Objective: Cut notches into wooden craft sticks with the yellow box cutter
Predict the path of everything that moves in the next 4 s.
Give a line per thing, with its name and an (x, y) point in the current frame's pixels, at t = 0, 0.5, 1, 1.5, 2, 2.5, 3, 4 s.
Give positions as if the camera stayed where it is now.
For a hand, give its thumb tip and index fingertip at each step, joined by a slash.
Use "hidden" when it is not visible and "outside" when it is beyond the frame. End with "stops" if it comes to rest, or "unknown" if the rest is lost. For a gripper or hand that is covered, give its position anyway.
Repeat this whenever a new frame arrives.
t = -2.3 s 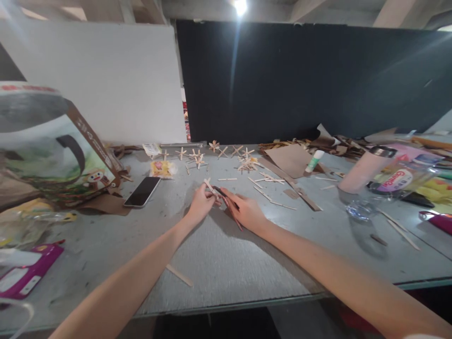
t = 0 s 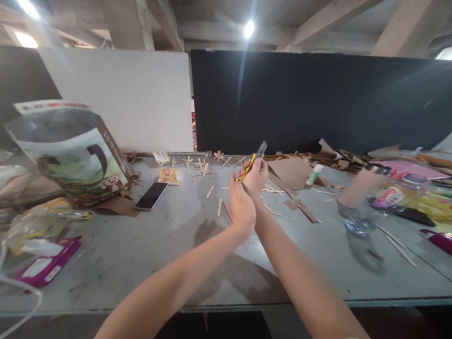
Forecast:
yellow box cutter: (251, 162) (255, 146) (245, 184) (233, 205) (239, 205) (238, 209) (250, 201) (228, 207)
left hand: (236, 182)/(239, 172) (252, 192)/(248, 188) (227, 191)/(232, 190) (213, 208)/(215, 201) (210, 206)/(211, 202) (210, 206)/(211, 205) (212, 208)/(212, 206) (226, 219)/(221, 212)
right hand: (261, 153)/(253, 161) (257, 147)/(252, 149) (240, 193)/(245, 198) (233, 211)/(238, 212) (236, 210)/(243, 212) (241, 215)/(244, 215) (251, 205)/(256, 209) (232, 208)/(224, 209)

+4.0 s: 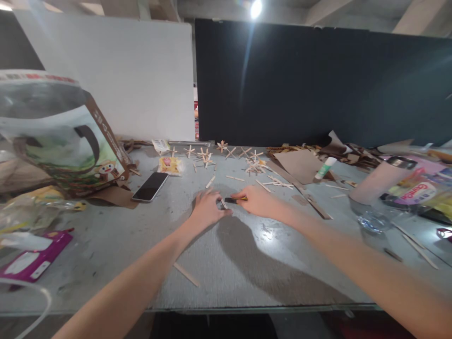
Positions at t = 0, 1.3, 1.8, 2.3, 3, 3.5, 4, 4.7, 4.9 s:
yellow box cutter: (234, 200) (235, 202) (232, 202) (230, 203) (220, 203) (230, 197) (237, 196) (229, 205) (231, 203)
short wooden craft stick: (223, 202) (224, 202) (225, 203) (225, 204) (222, 202) (221, 201) (219, 184) (216, 189) (218, 189)
left hand: (230, 213)/(225, 205) (213, 203)/(225, 204) stops

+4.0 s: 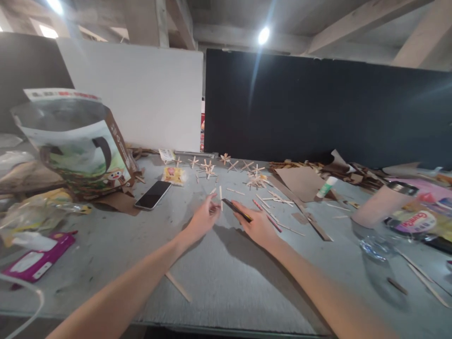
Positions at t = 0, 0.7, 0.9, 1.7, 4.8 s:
yellow box cutter: (237, 210) (229, 218) (231, 217) (230, 216) (292, 247)
short wooden craft stick: (220, 197) (217, 201) (219, 202) (218, 200) (208, 198)
left hand: (218, 208)/(218, 196) (223, 212)/(220, 201) (224, 212)/(222, 202) (223, 209)/(221, 198) (214, 204)/(209, 189)
right hand: (235, 215)/(228, 203) (230, 224)/(224, 210) (231, 222)/(225, 211) (231, 221)/(225, 209) (286, 254)/(279, 242)

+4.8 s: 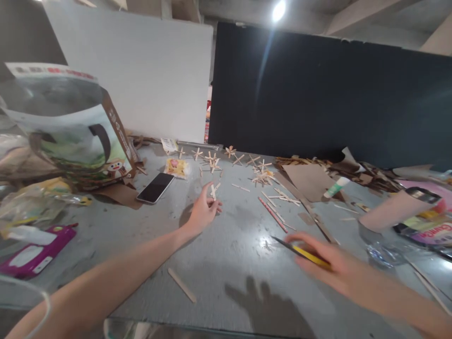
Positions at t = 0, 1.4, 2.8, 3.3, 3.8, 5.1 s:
yellow box cutter: (304, 253) (255, 199) (243, 205) (259, 234) (254, 231) (253, 230)
short wooden craft stick: (214, 194) (223, 198) (213, 193) (226, 201) stops
left hand: (219, 201)/(214, 184) (231, 207)/(223, 187) (225, 199)/(210, 184) (237, 213)/(227, 193) (236, 213)/(227, 193) (233, 214)/(230, 197)
right hand: (298, 262)/(289, 246) (249, 209)/(242, 200) (245, 203)/(245, 196) (242, 220)/(234, 211) (239, 218)/(234, 212) (235, 216)/(233, 214)

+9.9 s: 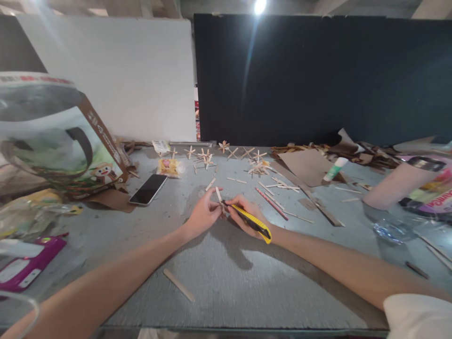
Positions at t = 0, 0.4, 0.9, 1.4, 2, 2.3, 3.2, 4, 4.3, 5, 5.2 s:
yellow box cutter: (251, 221) (253, 223) (254, 225) (252, 224) (251, 225) (251, 225) (251, 224) (250, 226) (248, 226) (240, 214) (242, 215)
left hand: (227, 208)/(224, 192) (226, 212)/(227, 192) (227, 210)/(227, 191) (225, 211)/(225, 193) (226, 203)/(223, 201) (227, 198)/(222, 204) (230, 200)/(223, 203) (228, 200)/(222, 202) (226, 198)/(221, 202) (220, 196)/(221, 190) (220, 203)/(223, 187)

